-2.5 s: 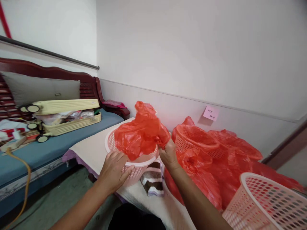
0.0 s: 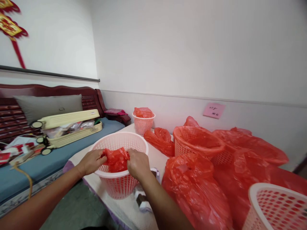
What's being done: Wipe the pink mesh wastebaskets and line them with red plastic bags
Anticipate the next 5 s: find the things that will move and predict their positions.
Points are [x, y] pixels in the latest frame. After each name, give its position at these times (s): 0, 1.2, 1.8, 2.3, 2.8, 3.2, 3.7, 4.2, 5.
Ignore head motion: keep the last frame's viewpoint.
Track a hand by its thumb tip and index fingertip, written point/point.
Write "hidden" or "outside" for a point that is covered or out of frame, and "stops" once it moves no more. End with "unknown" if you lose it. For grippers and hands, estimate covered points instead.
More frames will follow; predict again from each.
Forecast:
red plastic bag: [117, 160] [115, 160] [113, 158] [117, 153] [117, 154] [115, 154] [113, 164] [114, 170] [112, 180]
pink mesh wastebasket: [119, 167] [119, 167] [119, 167] [119, 167] [119, 167] [119, 167] [118, 166] [120, 170] [118, 175]
left hand: [107, 157]/[107, 161] [104, 154]/[104, 159] [101, 155]/[105, 157] [106, 159]/[102, 164] [106, 160]/[100, 164] [98, 146]/[101, 154] [101, 192]/[103, 189] [96, 210]/[103, 204] [107, 157]/[106, 160]
right hand: [130, 159]/[128, 156] [128, 161]/[127, 157] [130, 158]/[126, 151] [138, 140]/[136, 145] [136, 148]/[135, 148] [139, 143]/[141, 149] [138, 149]/[139, 154] [148, 151]/[147, 151] [144, 154]/[143, 154]

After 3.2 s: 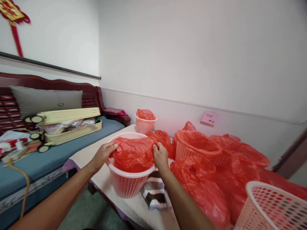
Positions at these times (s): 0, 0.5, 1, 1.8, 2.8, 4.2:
red plastic bag: [133, 153] [132, 163] [133, 169] [130, 178] [121, 182] [121, 184]
pink mesh wastebasket: [130, 167] [129, 166] [131, 169] [128, 174] [122, 185] [123, 188]
left hand: [118, 145]/[119, 153] [125, 189]/[126, 186] [122, 206]/[128, 200] [126, 156]/[124, 159] [116, 139]/[117, 140] [122, 143]/[121, 143]
right hand: [154, 144]/[155, 149] [154, 149]/[154, 154] [161, 152]/[159, 151] [158, 155]/[156, 154] [154, 156]/[153, 157] [153, 148]/[150, 144]

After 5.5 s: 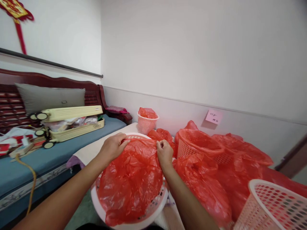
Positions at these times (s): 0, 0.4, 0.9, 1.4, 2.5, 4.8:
red plastic bag: [130, 179] [126, 180] [125, 180] [125, 180] [129, 170] [127, 159]
pink mesh wastebasket: [130, 183] [127, 184] [128, 184] [127, 184] [131, 179] [128, 166]
left hand: [128, 140]/[127, 144] [123, 132]/[120, 138] [121, 130]/[119, 134] [119, 131]/[118, 133] [116, 128]/[117, 130] [103, 153]/[106, 147]
right hand: [158, 141]/[159, 147] [154, 138]/[156, 145] [155, 139]/[155, 144] [152, 135]/[152, 139] [158, 139]/[155, 141] [157, 142]/[156, 147]

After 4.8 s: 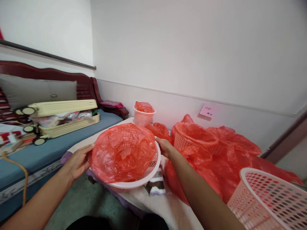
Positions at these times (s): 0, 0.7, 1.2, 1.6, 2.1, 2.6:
left hand: [97, 148]/[101, 142] [94, 150]/[98, 143] [96, 150]/[99, 145] [97, 150]/[98, 148] stops
right hand: [153, 136]/[153, 141] [158, 137]/[156, 139] [158, 134]/[157, 138] [155, 138]/[158, 141] [159, 136]/[161, 140] unknown

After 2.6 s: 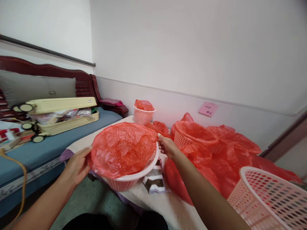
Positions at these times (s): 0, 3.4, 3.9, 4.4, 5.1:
red plastic bag: [123, 150] [123, 196] [131, 201] [135, 204] [139, 189]
pink mesh wastebasket: [124, 158] [123, 199] [129, 203] [134, 206] [138, 194]

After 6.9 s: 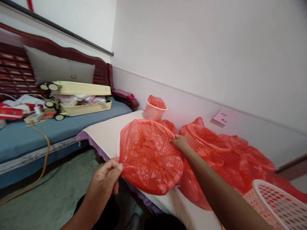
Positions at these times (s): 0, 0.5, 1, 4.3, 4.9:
red plastic bag: [151, 156] [150, 156] [149, 157] [147, 143] [145, 141]

